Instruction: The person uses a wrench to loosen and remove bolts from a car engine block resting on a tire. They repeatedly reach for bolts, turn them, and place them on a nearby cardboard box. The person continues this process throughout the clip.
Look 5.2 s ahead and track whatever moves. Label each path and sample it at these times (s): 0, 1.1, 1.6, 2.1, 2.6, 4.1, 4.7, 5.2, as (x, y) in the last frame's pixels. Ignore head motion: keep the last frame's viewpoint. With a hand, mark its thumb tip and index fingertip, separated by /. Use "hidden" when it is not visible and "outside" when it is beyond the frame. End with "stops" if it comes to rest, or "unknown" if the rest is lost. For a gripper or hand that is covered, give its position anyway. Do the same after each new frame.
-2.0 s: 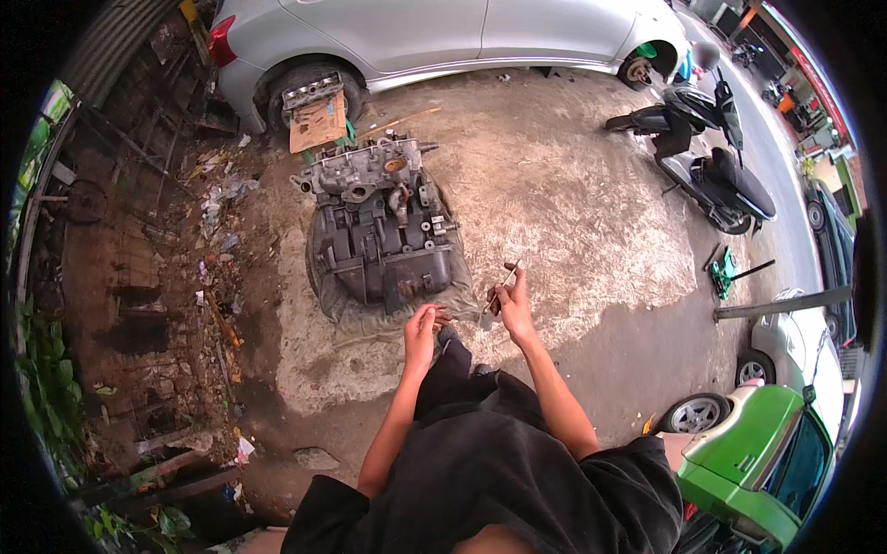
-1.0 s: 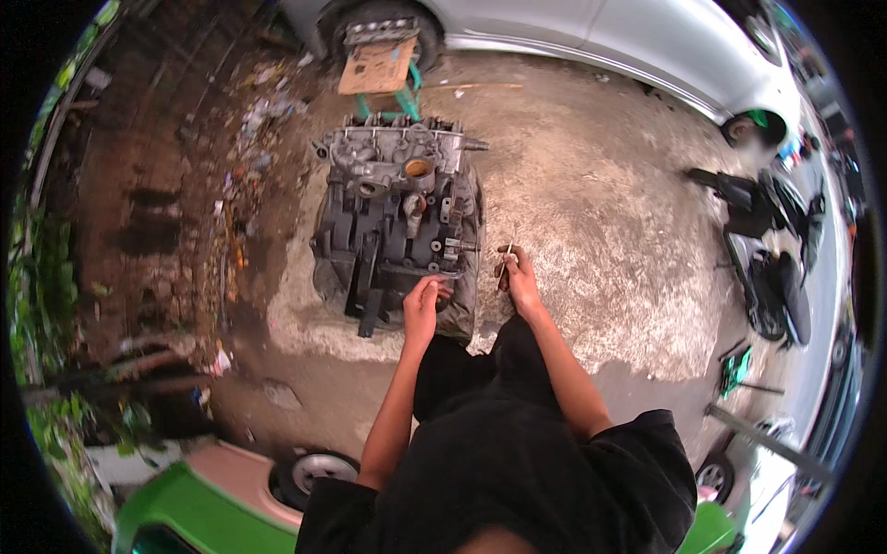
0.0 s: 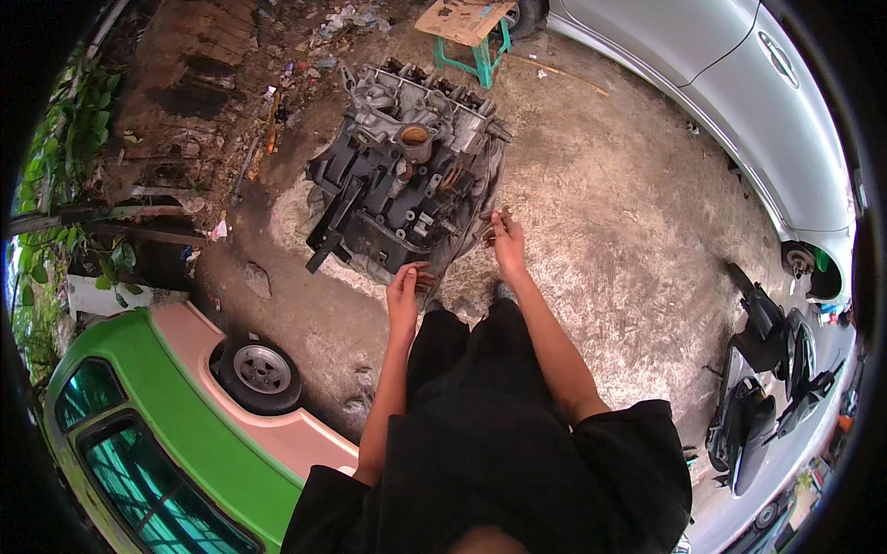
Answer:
silver wrench: (496, 226) (466, 278) (432, 281) (443, 261) (440, 255) (425, 266) (451, 269) (452, 253)
left hand: (414, 267)/(428, 265) (359, 300)/(374, 296) (363, 287)/(377, 283) (393, 276)/(405, 273) (397, 257)/(402, 249) (423, 245)/(443, 220) stops
right hand: (496, 212)/(488, 221) (461, 272)/(456, 266) (443, 289)/(442, 287) (452, 265)/(453, 259) (444, 260)/(452, 257) (424, 260)/(420, 266) (462, 268)/(457, 275) (466, 257)/(469, 263)

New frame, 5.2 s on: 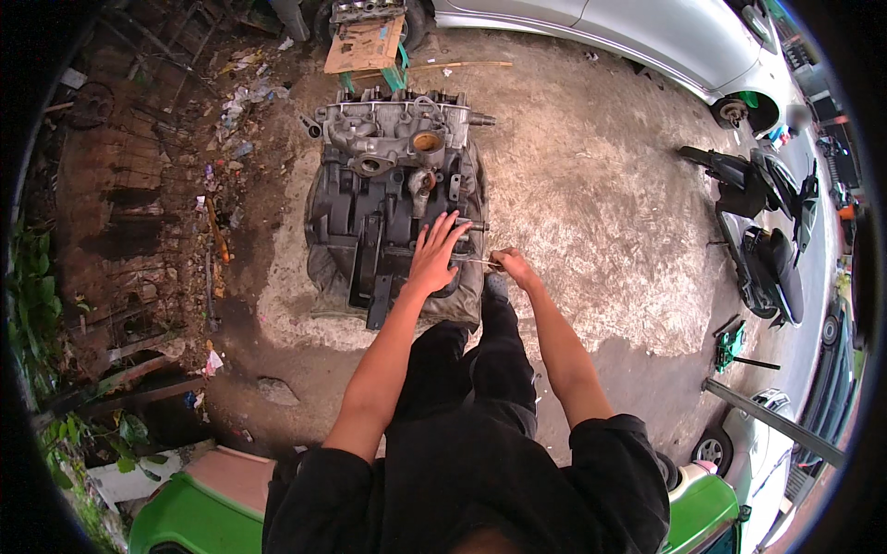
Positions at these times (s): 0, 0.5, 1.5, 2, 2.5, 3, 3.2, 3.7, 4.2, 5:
silver wrench: (475, 260) (486, 275) (490, 280) (486, 269) (478, 264) (472, 264) (471, 264) (474, 264) (473, 280) (476, 263)
left hand: (456, 266)/(470, 225) (451, 262)/(469, 225) (425, 271)/(423, 242) (442, 262)/(441, 256) (441, 263)/(437, 260) (442, 265)/(441, 263) (446, 268)/(447, 265) (453, 269)/(453, 263) (448, 279)/(451, 271) (446, 280)/(449, 271)
right hand: (492, 257)/(494, 263) (490, 269)/(484, 277) (494, 281)/(484, 283) (498, 264)/(492, 272) (493, 260)/(490, 269) (485, 260)/(484, 270) (484, 258)/(479, 268) (483, 257)/(479, 266) (474, 274)/(469, 280) (487, 258)/(484, 268)

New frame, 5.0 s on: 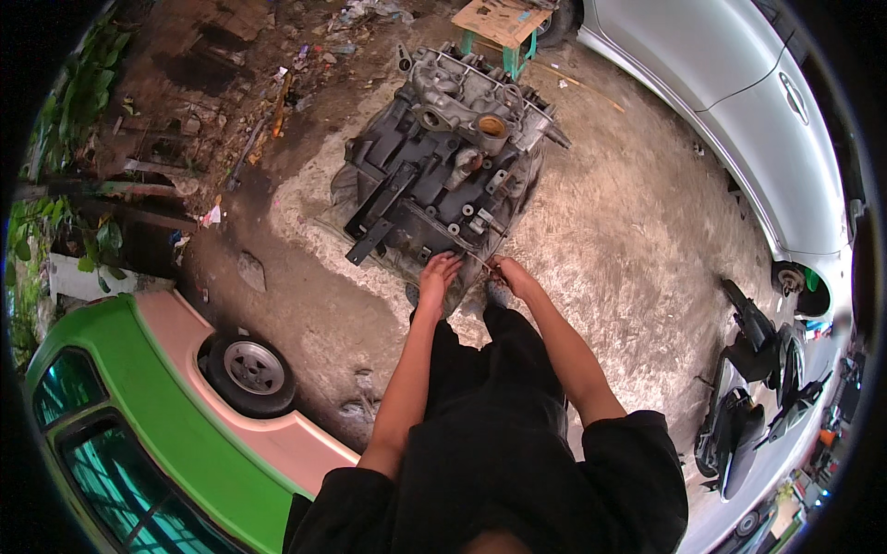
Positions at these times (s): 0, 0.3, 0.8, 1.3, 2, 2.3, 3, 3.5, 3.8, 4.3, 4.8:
silver wrench: (481, 260) (479, 258) (480, 258) (482, 258) (462, 271) (480, 279) (486, 265) (485, 265) (486, 264) (449, 270) (475, 268)
right hand: (494, 262)/(486, 269) (489, 257)/(485, 263) (490, 254)/(484, 263) (491, 254)/(487, 262) (461, 262)/(455, 265) (481, 276)/(474, 278) (494, 260)/(488, 269) (492, 255)/(485, 263) (492, 256)/(487, 264) (459, 260)/(451, 264) (487, 269)/(479, 273)

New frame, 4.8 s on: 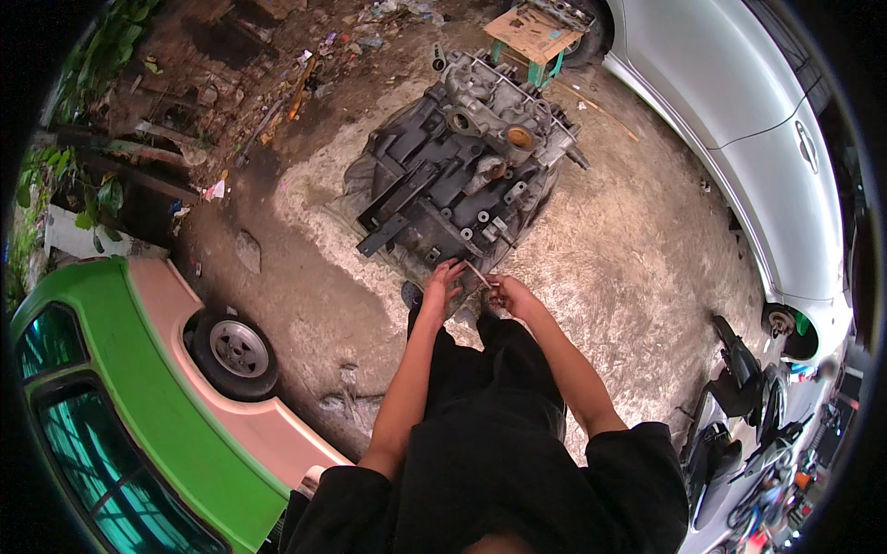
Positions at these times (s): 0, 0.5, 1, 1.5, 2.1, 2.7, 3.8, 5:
silver wrench: (480, 276) (492, 275) (493, 271) (476, 284) (470, 289) (491, 271) (456, 273) (494, 271)
right hand: (490, 277)/(482, 281) (500, 268)/(491, 280) (500, 266)/(494, 276) (483, 275)/(476, 279) (474, 285)/(466, 287) (502, 271)/(494, 276) (467, 262)/(459, 265) (503, 265)/(494, 274)

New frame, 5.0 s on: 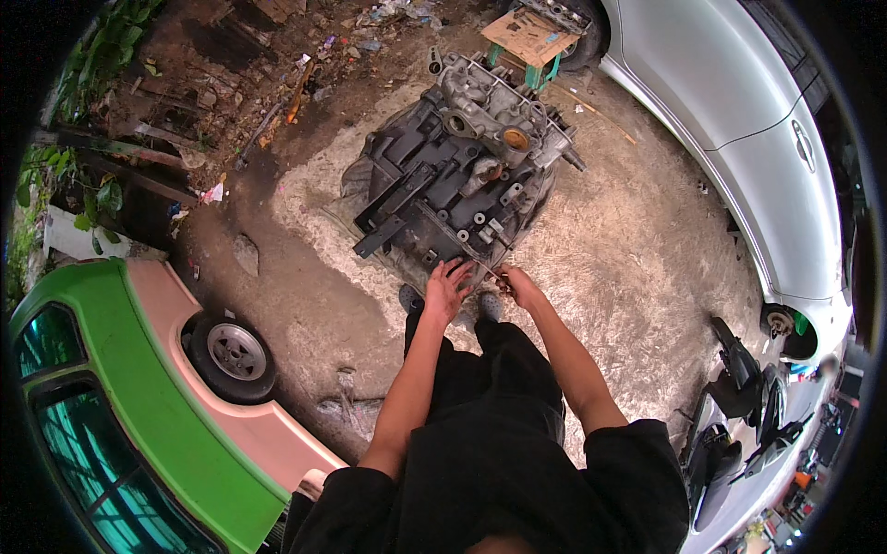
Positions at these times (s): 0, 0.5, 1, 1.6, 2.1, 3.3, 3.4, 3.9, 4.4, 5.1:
silver wrench: (491, 273) (488, 277) (473, 286) (470, 276) (490, 272) (460, 278) (467, 282) (470, 280) (476, 286) (493, 274)
left hand: (442, 260)/(460, 258) (441, 260)/(461, 257) (415, 258)/(437, 255) (432, 259)/(452, 258) (441, 261)/(458, 260) (421, 253)/(447, 253) (419, 254)/(443, 253) (426, 260)/(449, 261) (431, 262)/(451, 261) (445, 254)/(462, 254)
right hand: (500, 267)/(491, 276) (494, 276)/(486, 281) (480, 277)/(473, 278) (480, 280)/(474, 284) (499, 268)/(492, 278) (470, 267)/(464, 270) (476, 272)/(471, 276) (476, 271)/(472, 278) (484, 277)/(478, 282) (501, 269)/(491, 279)

